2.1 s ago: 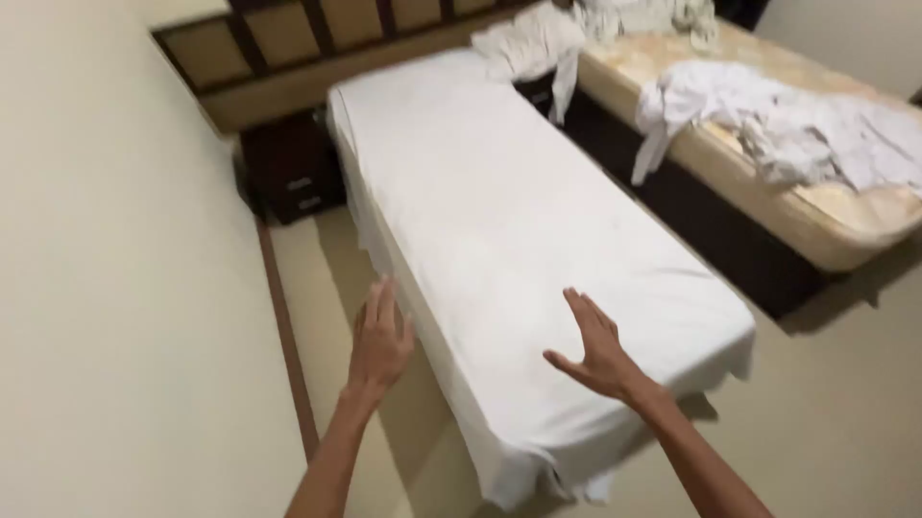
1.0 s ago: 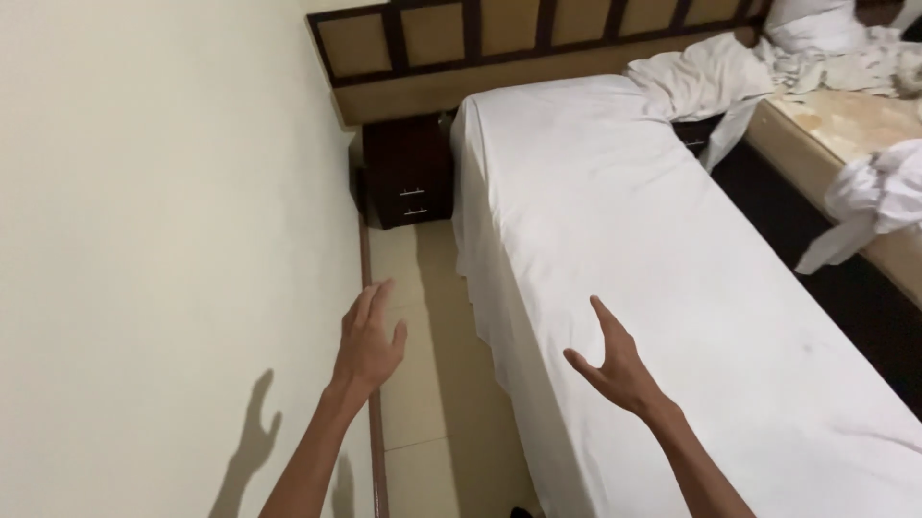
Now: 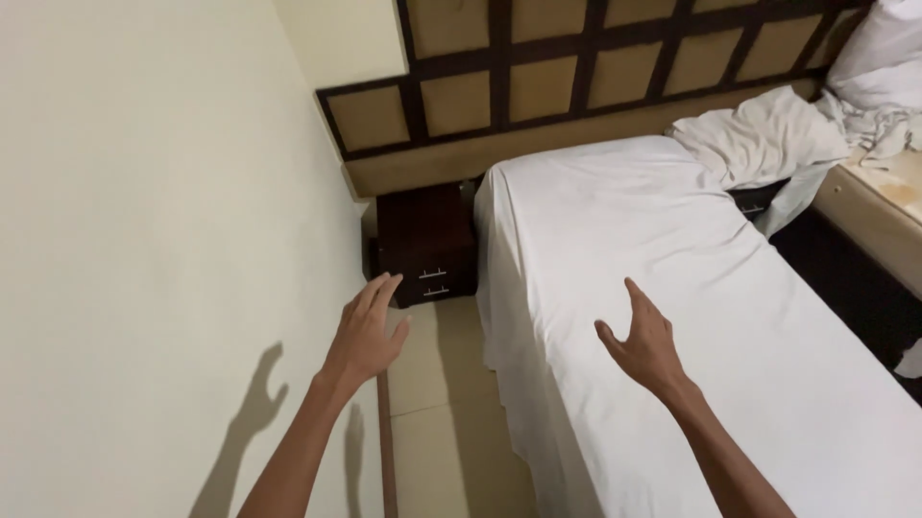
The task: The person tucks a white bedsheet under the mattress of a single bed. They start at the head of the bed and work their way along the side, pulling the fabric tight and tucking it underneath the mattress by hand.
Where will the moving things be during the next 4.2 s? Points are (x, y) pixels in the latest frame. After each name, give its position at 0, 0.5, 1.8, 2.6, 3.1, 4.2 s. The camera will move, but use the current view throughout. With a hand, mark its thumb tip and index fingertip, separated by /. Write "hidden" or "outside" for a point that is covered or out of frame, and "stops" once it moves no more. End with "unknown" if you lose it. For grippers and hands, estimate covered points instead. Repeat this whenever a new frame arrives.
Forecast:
white bedsheet: (691, 324) (691, 324) (691, 324) (633, 141) (632, 143) (607, 134)
left hand: (405, 317)/(395, 277) (421, 212)/(414, 184) (472, 135)/(468, 123) (522, 178)/(519, 168) (526, 169)/(522, 164) (532, 169)/(528, 176)
right hand: (598, 326)/(631, 281) (543, 220)/(568, 190) (524, 137)/(538, 120) (554, 149)/(551, 139) (550, 151)/(550, 151) (535, 151)/(534, 138)

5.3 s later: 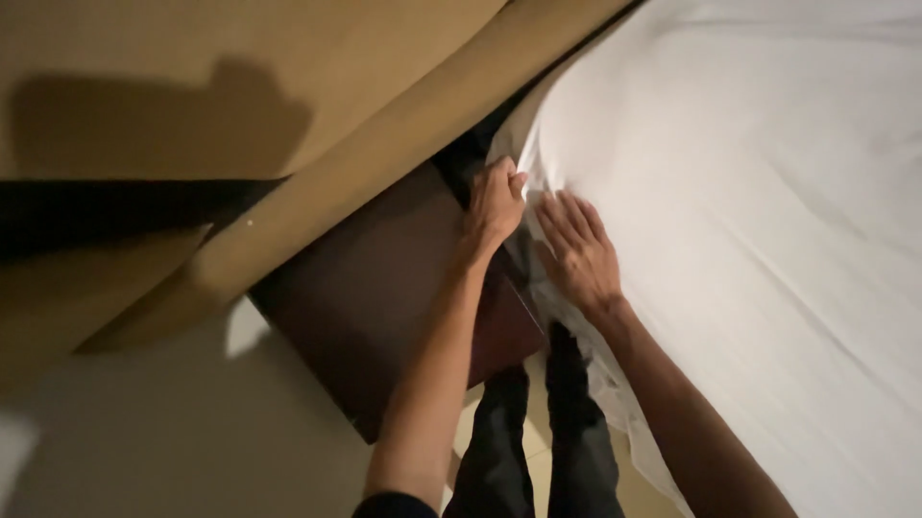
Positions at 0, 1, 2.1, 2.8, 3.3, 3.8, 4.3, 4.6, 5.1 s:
white bedsheet: (749, 230) (705, 198) (714, 217) (716, 232) (708, 240) (707, 258) (729, 317) (714, 358) (730, 375)
left hand: (522, 174)/(512, 180) (510, 219)/(525, 199) (502, 222)/(512, 213) (523, 264)/(537, 240) (521, 266)/(534, 255) (523, 267)/(532, 263) (508, 311)/(530, 298) (499, 349)/(527, 334) (535, 375)/(547, 367)
right hand: (540, 239)/(540, 204) (548, 267)/(534, 235) (554, 262)/(555, 263) (542, 296)/(552, 273) (549, 307)/(553, 286) (552, 304)/(549, 295) (558, 357)/(571, 334) (542, 395)/(560, 382) (551, 393)/(552, 384)

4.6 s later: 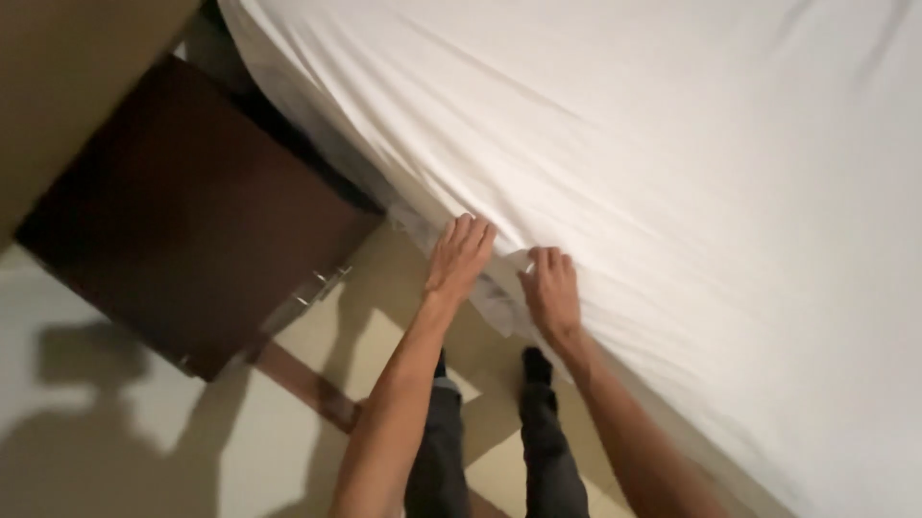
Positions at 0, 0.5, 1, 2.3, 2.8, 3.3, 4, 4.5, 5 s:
white bedsheet: (648, 173) (665, 180) (684, 221) (704, 269) (749, 294) (773, 330) (792, 366) (798, 370) (813, 380)
left hand: (470, 250)/(487, 226) (508, 257)/(515, 246) (519, 283)/(529, 268) (547, 336)/(558, 327) (555, 339)/(563, 340) (590, 388)/(599, 376) (590, 393)/(603, 383) (665, 438)/(675, 430) (653, 420)/(655, 422)
right hand: (522, 275)/(533, 256) (528, 267)/(526, 260) (559, 307)/(569, 286) (578, 378)/(599, 362) (618, 395)/(622, 393) (635, 440)/(645, 421) (667, 434)/(665, 425) (691, 470)/(703, 463) (717, 484)/(727, 476)

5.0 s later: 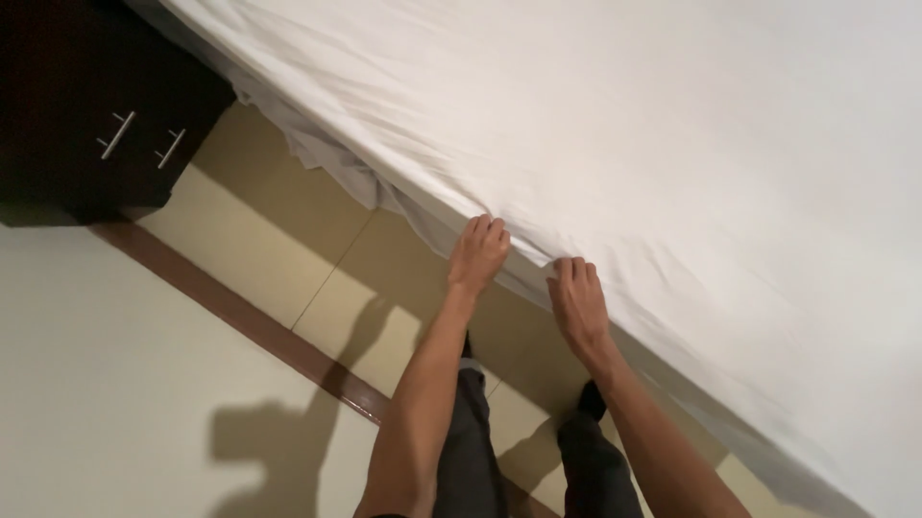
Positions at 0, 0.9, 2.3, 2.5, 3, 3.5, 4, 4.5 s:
white bedsheet: (619, 158) (713, 234) (740, 299) (728, 286) (808, 306) (775, 357) (816, 338) (853, 362)
left hand: (495, 240)/(496, 242) (567, 314)/(574, 302) (620, 384)/(624, 366) (612, 380)/(618, 366) (638, 378)/(639, 368) (641, 473)/(655, 437) (720, 473)/(755, 438) (762, 483)/(803, 444)
right hand: (550, 281)/(557, 270) (612, 352)/(618, 336) (647, 417)/(654, 395) (653, 421)/(664, 402) (703, 439)/(696, 428) (710, 488)/(712, 476) (767, 514)/(803, 473) outside/(855, 517)

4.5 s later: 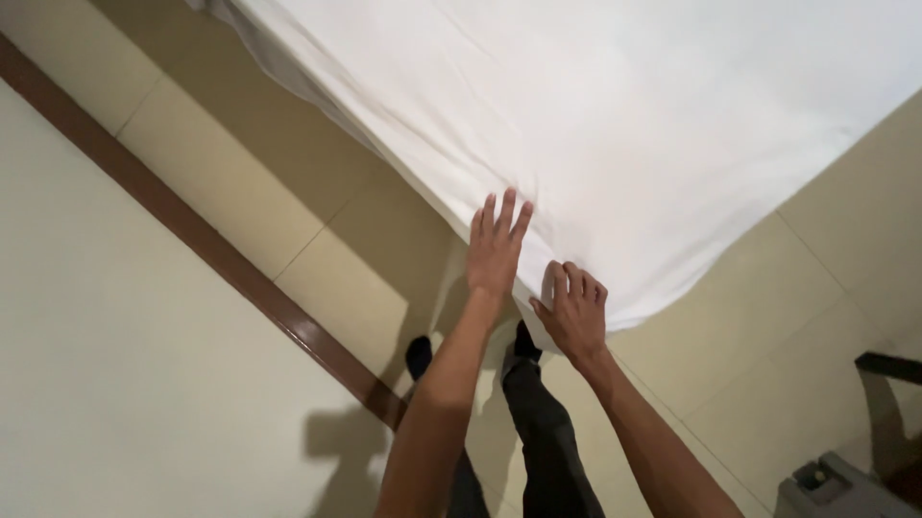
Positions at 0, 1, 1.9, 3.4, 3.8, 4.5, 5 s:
white bedsheet: (576, 115) (496, 134) (497, 135) (472, 254) (502, 245) (501, 248) (509, 231)
left hand: (495, 245)/(528, 202) (504, 277)/(520, 249) (506, 268)/(509, 264) (564, 263)/(568, 266) (555, 260)/(567, 261) (568, 269)/(574, 268) (562, 258)/(570, 261)
right hand: (534, 304)/(556, 266) (554, 295)/(558, 290) (562, 288)/(558, 285) (608, 274)/(601, 273) (599, 279)/(595, 278) (587, 275)/(599, 277) (598, 270)/(598, 275)

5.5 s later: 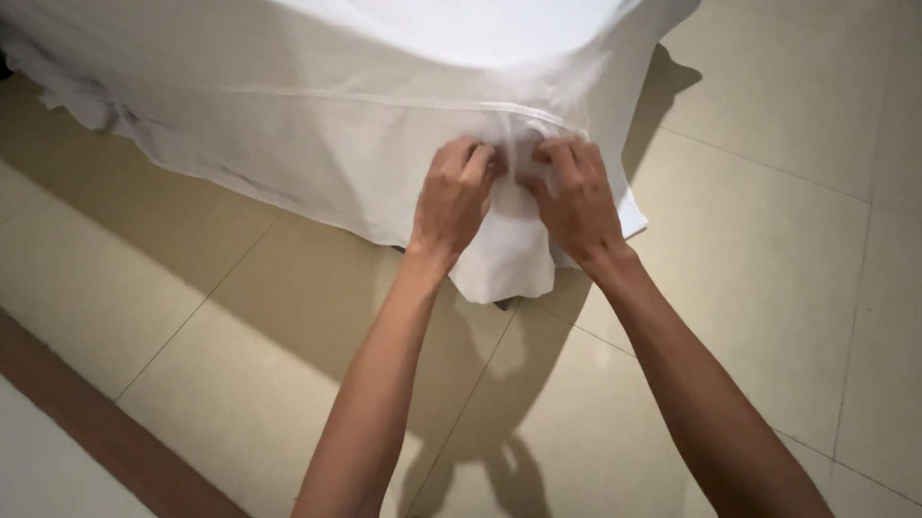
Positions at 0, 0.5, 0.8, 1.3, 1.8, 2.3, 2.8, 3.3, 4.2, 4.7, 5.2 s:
white bedsheet: (389, 101) (382, 117) (380, 117) (383, 124) (392, 123) (403, 132) (391, 123) stops
left hand: (491, 168)/(492, 157) (504, 180)/(498, 169) (492, 188)/(501, 159) (487, 234)/(500, 203) (485, 247)/(502, 210) (479, 250)/(491, 235) (479, 210)/(488, 190) (490, 226)/(493, 196) (492, 231)/(491, 190) stops
right hand: (528, 182)/(539, 158) (524, 188)/(536, 181) (512, 200)/(512, 181) (527, 236)/(524, 206) (519, 270)/(519, 214) (535, 236)/(524, 220) (539, 206)/(543, 199) (511, 248)/(520, 195) (517, 255)/(511, 189) (507, 244)/(501, 191) (510, 239)/(502, 190)

